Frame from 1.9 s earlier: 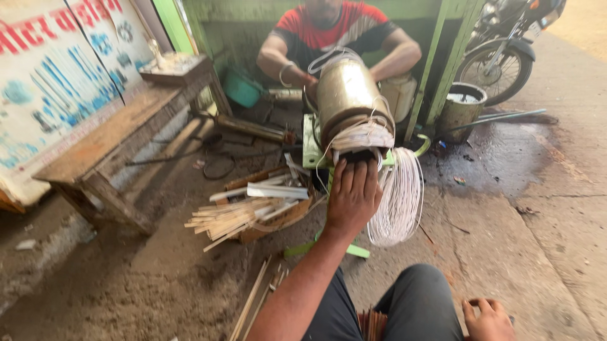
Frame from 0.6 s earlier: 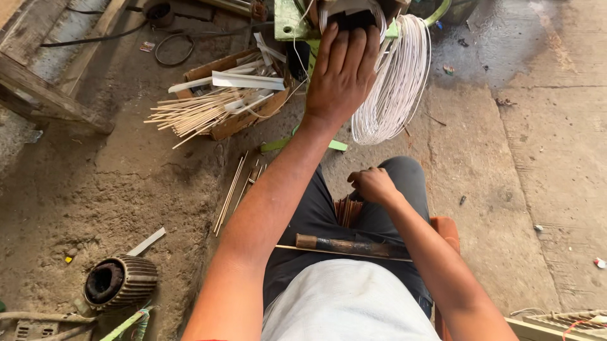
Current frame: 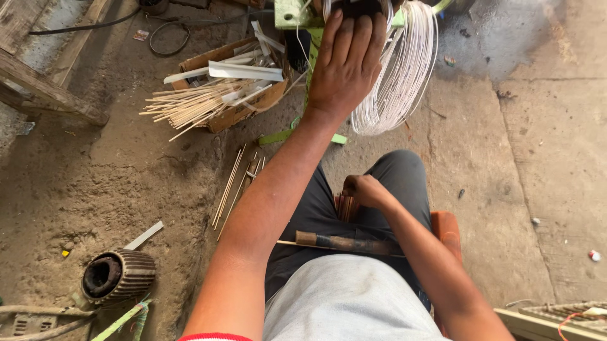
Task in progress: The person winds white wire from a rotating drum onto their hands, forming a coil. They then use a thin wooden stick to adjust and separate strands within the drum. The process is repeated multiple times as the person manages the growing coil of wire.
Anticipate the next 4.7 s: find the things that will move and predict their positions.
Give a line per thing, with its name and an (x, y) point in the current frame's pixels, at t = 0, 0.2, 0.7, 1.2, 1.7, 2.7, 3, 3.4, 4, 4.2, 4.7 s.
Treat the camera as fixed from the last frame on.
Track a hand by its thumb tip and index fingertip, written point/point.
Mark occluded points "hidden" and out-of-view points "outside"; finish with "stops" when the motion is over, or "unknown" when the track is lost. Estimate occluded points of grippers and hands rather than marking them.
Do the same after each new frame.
thin brown wooden stick: hidden hidden (376, 200) (445, 193) (446, 198) (436, 192) (461, 156) (451, 151) (439, 114) (433, 99) (416, 41)
left hand: (369, 47)/(376, 16) (372, 54)/(377, 13) (386, 36)/(375, 17) (388, 32)/(376, 22) (386, 34)/(376, 15) (385, 34)/(376, 16) (386, 34)/(377, 14) (383, 34)/(377, 14) stops
right hand: (345, 189)/(348, 185) (367, 168)/(369, 165) (376, 217)/(377, 196) (434, 197)/(427, 189) (445, 202)/(440, 193) (449, 200)/(447, 190) (474, 172)/(484, 168) (460, 164)/(471, 159) (454, 138)/(464, 139) (452, 123)/(463, 126) (441, 78)/(444, 82)

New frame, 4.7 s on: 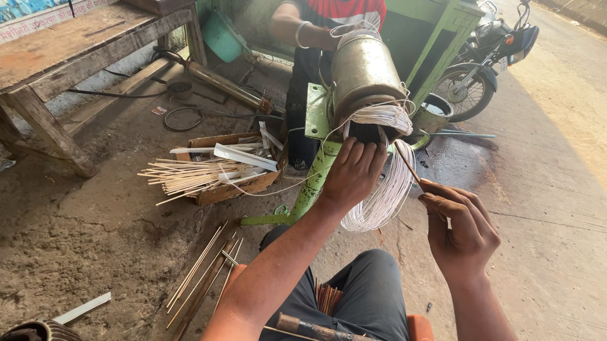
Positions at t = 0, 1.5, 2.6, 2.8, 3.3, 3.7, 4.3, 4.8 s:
thin brown wooden stick: (411, 170) (388, 145) (383, 141) (381, 137) hidden hidden hidden hidden
left hand: (380, 159)/(377, 144) (376, 158)/(377, 138) (365, 170)/(367, 141) (363, 175)/(367, 139) (361, 179)/(367, 142) (364, 179)/(368, 141) (364, 182)/(368, 142) (364, 177)/(362, 145)
right hand: (426, 195)/(429, 198) (406, 163)/(403, 161) (399, 159)/(387, 145) (395, 160)/(386, 153) (390, 149)/(382, 141) (384, 146)/(381, 138) (374, 144)/(373, 135) (367, 127)/(370, 128)

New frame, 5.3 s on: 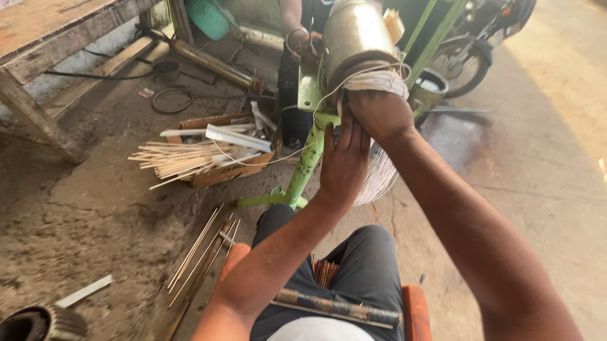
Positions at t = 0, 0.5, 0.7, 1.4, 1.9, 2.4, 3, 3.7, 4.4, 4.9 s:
thin brown wooden stick: hidden hidden hidden (331, 252) (332, 249) (363, 237) (410, 210) (403, 131) (367, 109) (348, 100)
left hand: (363, 150)/(361, 117) (362, 145)/(373, 115) (361, 140)/(373, 115) (357, 137)/(372, 116) (359, 138)/(372, 116) (363, 145)/(372, 116) (379, 204)/(381, 195) (354, 121)/(341, 108) (347, 121)/(347, 103) (395, 34)/(382, 25)
right hand: (363, 95)/(366, 89) (359, 230)/(356, 224) (346, 255)/(341, 252) (341, 260)/(343, 259) (339, 267)/(337, 263) (391, 237)/(391, 232) (444, 223)/(453, 214) (421, 157)/(429, 157) (377, 119)/(381, 116) (348, 110)/(350, 107)

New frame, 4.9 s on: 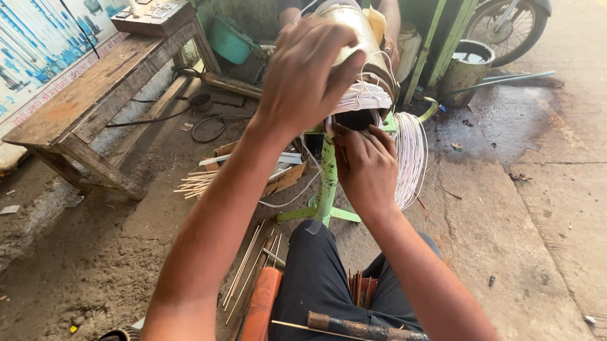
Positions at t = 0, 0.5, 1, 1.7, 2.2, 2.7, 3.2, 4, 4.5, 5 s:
left hand: (357, 61)/(347, 51) (380, 43)/(396, 54) (399, 46)/(410, 54) (392, 46)/(403, 55) (389, 43)/(397, 57) (384, 46)/(391, 66) (390, 50)/(392, 60) (373, 38)/(383, 49) (366, 38)/(384, 50) (348, 103)/(346, 75)
right hand: (338, 137)/(339, 133) (349, 143)/(352, 141) (342, 125)/(348, 121) (340, 130)/(342, 126) (338, 125)/(341, 120) (332, 124)/(342, 127) (340, 114)/(347, 101) (342, 94)/(348, 76) (341, 110)/(342, 95) (382, 325)/(379, 314)

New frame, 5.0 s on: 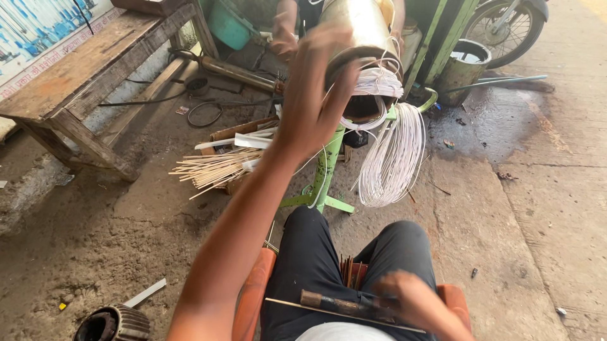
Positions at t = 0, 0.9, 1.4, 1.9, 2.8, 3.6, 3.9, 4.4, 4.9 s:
thick dark wooden rod: (356, 309) (373, 266) (426, 213) (390, 158) (363, 149) (347, 278) (343, 310) stops
left hand: (353, 74)/(353, 46) (367, 270)/(364, 249) (368, 168)/(369, 158) (365, 153)/(359, 121) (368, 165)/(364, 136) (358, 137)/(365, 114) (353, 133)/(365, 114) (346, 136)/(352, 117) (353, 149)/(356, 120)
right hand: (374, 300)/(371, 290) (396, 290)/(394, 272) (455, 276)/(464, 246) (406, 206)/(411, 177) (378, 210)/(376, 174) (386, 279)/(376, 259) (377, 204)/(374, 179) (353, 137)/(355, 107) (367, 134)/(373, 111)

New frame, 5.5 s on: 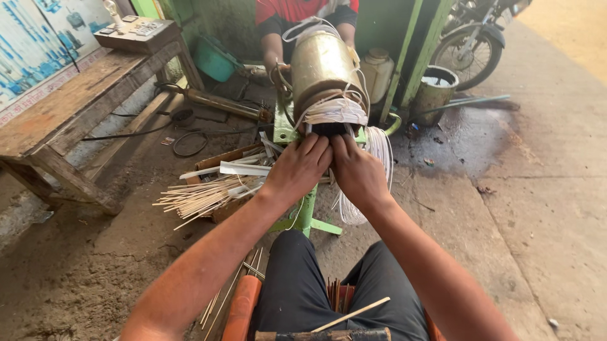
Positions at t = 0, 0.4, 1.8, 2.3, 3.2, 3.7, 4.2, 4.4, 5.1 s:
coil of white wire: (373, 170) (373, 170) (373, 170) (311, 178) (333, 177) (363, 236) (485, 269) (480, 286) (462, 282)
left hand: (319, 163)/(322, 149) (328, 174)/(330, 146) (325, 197)/(315, 175) (300, 291)/(297, 276) (215, 275)/(260, 258) (278, 287)/(288, 267) (407, 290)/(436, 307) (377, 268)/(394, 274) (350, 236)/(330, 218)
right hand: (334, 159)/(337, 142) (335, 168)/(340, 141) (390, 149)/(389, 138) (373, 153)/(377, 144) (429, 171)/(422, 168) (440, 237)/(431, 246) (439, 277)/(428, 285) (441, 286)/(429, 293) (435, 276)/(421, 281)

